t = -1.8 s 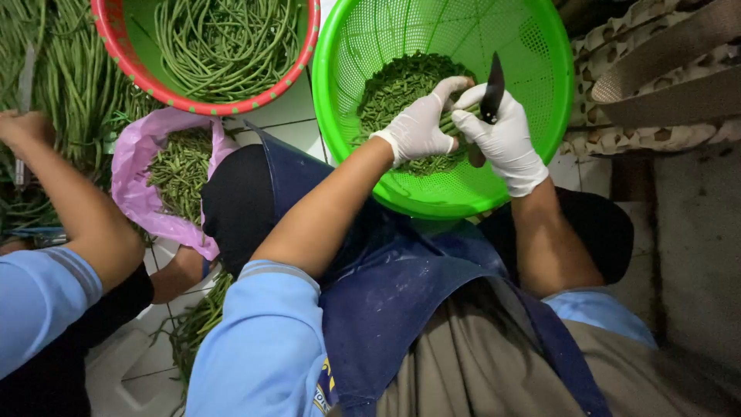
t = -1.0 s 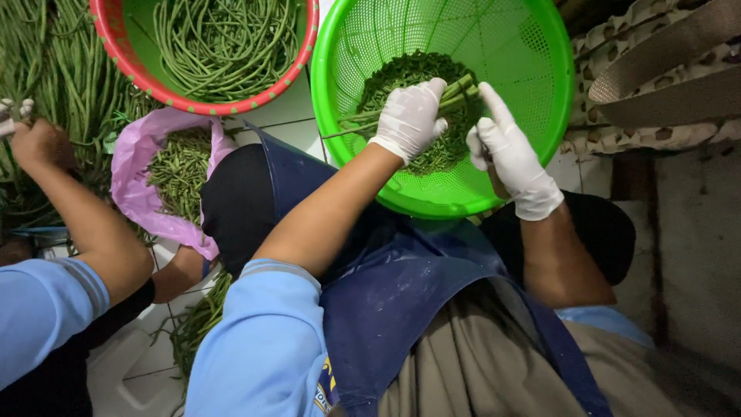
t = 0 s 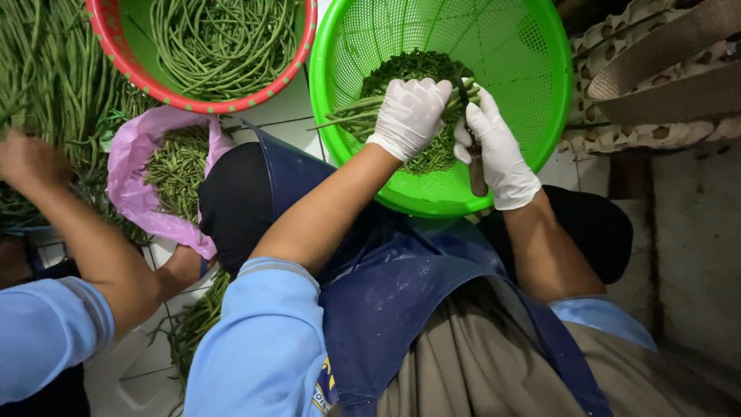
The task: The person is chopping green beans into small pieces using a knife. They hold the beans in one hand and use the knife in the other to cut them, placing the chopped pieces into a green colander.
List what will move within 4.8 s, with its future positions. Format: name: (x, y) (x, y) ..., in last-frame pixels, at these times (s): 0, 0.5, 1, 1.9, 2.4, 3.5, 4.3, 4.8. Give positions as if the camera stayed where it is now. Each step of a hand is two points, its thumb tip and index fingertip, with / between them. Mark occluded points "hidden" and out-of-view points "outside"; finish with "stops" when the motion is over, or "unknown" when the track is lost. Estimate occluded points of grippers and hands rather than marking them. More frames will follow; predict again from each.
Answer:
knife with wooden handle: (470, 133) (470, 126) (510, 104) (491, 106) (477, 149) (471, 115) (485, 115) (485, 117)
bunch of long green beans: (411, 107) (414, 119) (411, 113) (430, 116) (415, 108) (416, 117) (428, 137) (427, 140)
left hand: (436, 113)/(438, 97) (450, 134)/(449, 109) (439, 121)/(449, 82) (453, 127)/(450, 109) (441, 116)/(442, 82) (450, 126)/(450, 93) (468, 160)/(484, 110) (456, 154)/(474, 114)
right hand: (467, 104)/(459, 86) (466, 86)/(462, 97) (484, 88)/(500, 62) (457, 109)/(467, 69) (469, 119)/(475, 81) (469, 82)/(462, 85) (445, 135)/(449, 86) (450, 129)/(455, 114)

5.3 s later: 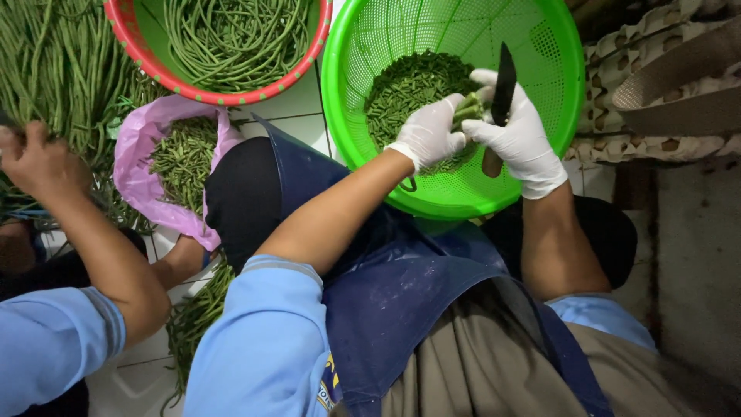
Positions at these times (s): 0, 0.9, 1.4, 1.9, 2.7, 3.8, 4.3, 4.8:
knife with wooden handle: (499, 114) (480, 117) (531, 100) (492, 120) (465, 138) (487, 115) (492, 119) (503, 113)
bunch of long green beans: (440, 130) (437, 127) (435, 121) (427, 113) (426, 116) (435, 132) (434, 140) (441, 131)
left hand: (465, 134)/(465, 114) (467, 123)/(465, 108) (466, 121)/(468, 101) (458, 107)/(456, 86) (455, 121)/(444, 101) (458, 137)/(470, 57) (456, 149)/(472, 63) (465, 139)/(466, 110)
right hand: (469, 128)/(474, 75) (456, 124)/(464, 71) (523, 66)/(515, 68) (497, 92)/(479, 68) (458, 111)/(456, 95) (453, 133)/(457, 95) (461, 134)/(461, 115) (455, 130)/(469, 102)

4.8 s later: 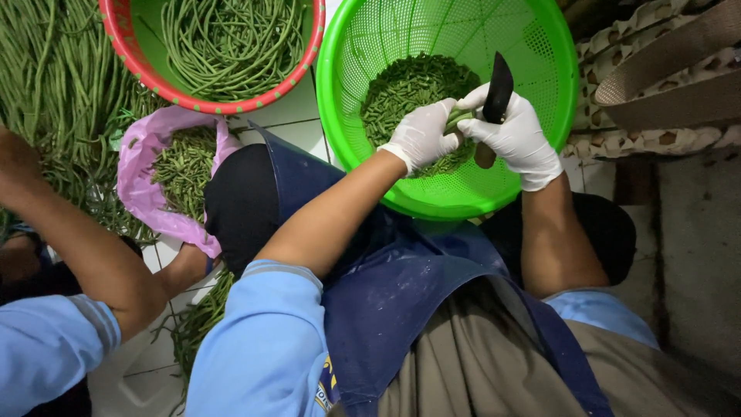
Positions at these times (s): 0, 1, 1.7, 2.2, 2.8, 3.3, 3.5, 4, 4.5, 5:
knife with wooden handle: (493, 112) (464, 145) (459, 139) (460, 134) (463, 131) (496, 129) (511, 103) (476, 115) (495, 105) (480, 155)
bunch of long green beans: (434, 132) (418, 112) (419, 115) (420, 122) (420, 120) (422, 118) (427, 119) (428, 137) (434, 132) (415, 113)
left hand: (459, 139)/(459, 111) (440, 116)/(433, 99) (447, 115)/(438, 102) (444, 131)/(439, 104) (449, 121)/(446, 99) (459, 122)/(451, 100) (457, 125)/(460, 85) (454, 142)/(471, 73) (458, 140)/(458, 118) (442, 117)/(434, 95)
right hand: (447, 131)/(459, 103) (452, 122)/(465, 84) (453, 115)/(457, 84) (452, 104)/(452, 100) (455, 104)/(455, 100) (473, 91)/(511, 57) (478, 99)/(487, 82) (445, 131)/(454, 116) (456, 125)/(468, 99) (471, 121)/(472, 89)

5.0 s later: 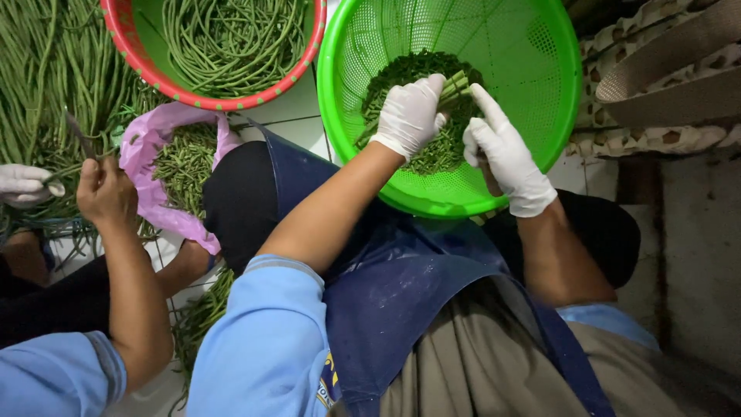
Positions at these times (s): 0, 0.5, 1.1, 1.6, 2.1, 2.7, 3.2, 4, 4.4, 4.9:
knife with wooden handle: (482, 153) (466, 139) (481, 133) (476, 110) (490, 107) (529, 93) (472, 148) (487, 136) (470, 116) (491, 110)
bunch of long green beans: (417, 110) (416, 114) (421, 114) (430, 129) (435, 133) (428, 124) (420, 116) (420, 115) (427, 137) (437, 142)
left hand: (444, 114)/(436, 92) (443, 96)/(438, 97) (443, 119)/(444, 93) (450, 128)/(469, 80) (458, 140)/(466, 115) (463, 111)/(457, 105) (443, 117)/(439, 101) (441, 119)/(441, 107) (454, 135)/(479, 91) (462, 144)/(468, 116)
right hand: (473, 118)/(475, 85) (458, 107)/(452, 89) (472, 85)/(486, 64) (449, 113)/(456, 94) (461, 108)/(464, 99) (565, 62)/(515, 59) (455, 118)/(447, 90) (470, 90)/(499, 63) (444, 127)/(450, 96) (461, 114)/(466, 105)

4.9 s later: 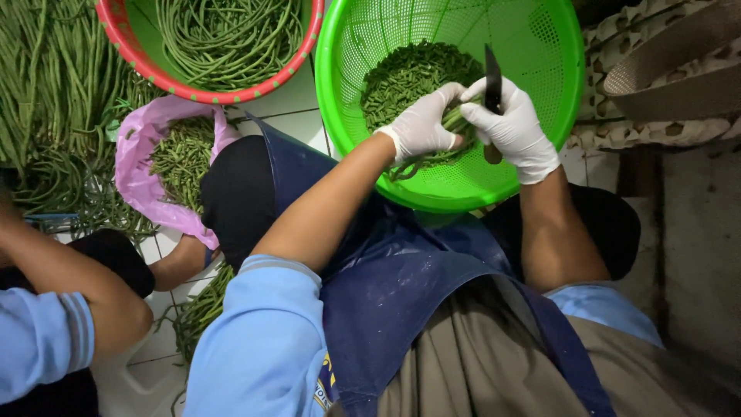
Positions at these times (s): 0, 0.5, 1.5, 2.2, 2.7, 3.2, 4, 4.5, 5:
knife with wooden handle: (492, 104) (507, 102) (470, 132) (494, 154) (463, 146) (470, 115) (480, 103) (487, 101) (472, 106)
bunch of long green beans: (438, 137) (436, 120) (418, 129) (425, 118) (421, 115) (421, 122) (434, 127) stops
left hand: (463, 139)/(469, 110) (454, 122)/(452, 107) (449, 108)/(448, 104) (452, 109)/(449, 91) (446, 107)/(444, 90) (455, 101)/(459, 67) (451, 128)/(472, 64) (453, 137)/(465, 120) (445, 135)/(455, 109)
right hand: (462, 108)/(467, 99) (509, 84)/(500, 47) (459, 87)/(459, 91) (473, 110)/(478, 70) (450, 118)/(454, 77) (449, 101)/(458, 94) (459, 88)/(462, 98) (461, 94)/(464, 99) (450, 102)/(454, 103)

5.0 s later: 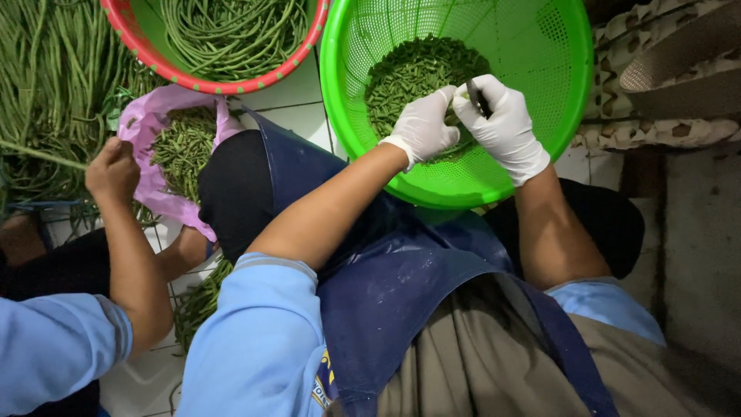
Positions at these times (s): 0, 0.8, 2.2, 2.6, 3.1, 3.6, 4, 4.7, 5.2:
knife with wooden handle: (479, 102) (485, 101) (457, 124) (457, 124) (468, 115) (529, 42) (485, 136) (512, 71) (478, 121)
bunch of long green beans: (440, 120) (438, 100) (418, 99) (420, 103) (423, 109) (433, 40) (405, 47) (402, 70) (400, 69)
single long green bean: hidden hidden hidden hidden hidden hidden hidden (477, 25) (444, 115)
left hand: (450, 131)/(461, 105) (457, 85)/(459, 75) (447, 103)/(447, 85) (450, 111)/(449, 91) (449, 110)/(449, 91) (449, 34)/outside (452, 9)/outside (418, 9)/(411, 19) (443, 43)/(416, 29)
right hand: (457, 98)/(461, 99) (448, 109)/(462, 102) (448, 109)/(456, 70) (448, 102)/(453, 76) (455, 78)/(456, 67) (507, 30)/(508, 40) (489, 105)/(487, 111) (480, 65)/(489, 51) (448, 123)/(453, 111)

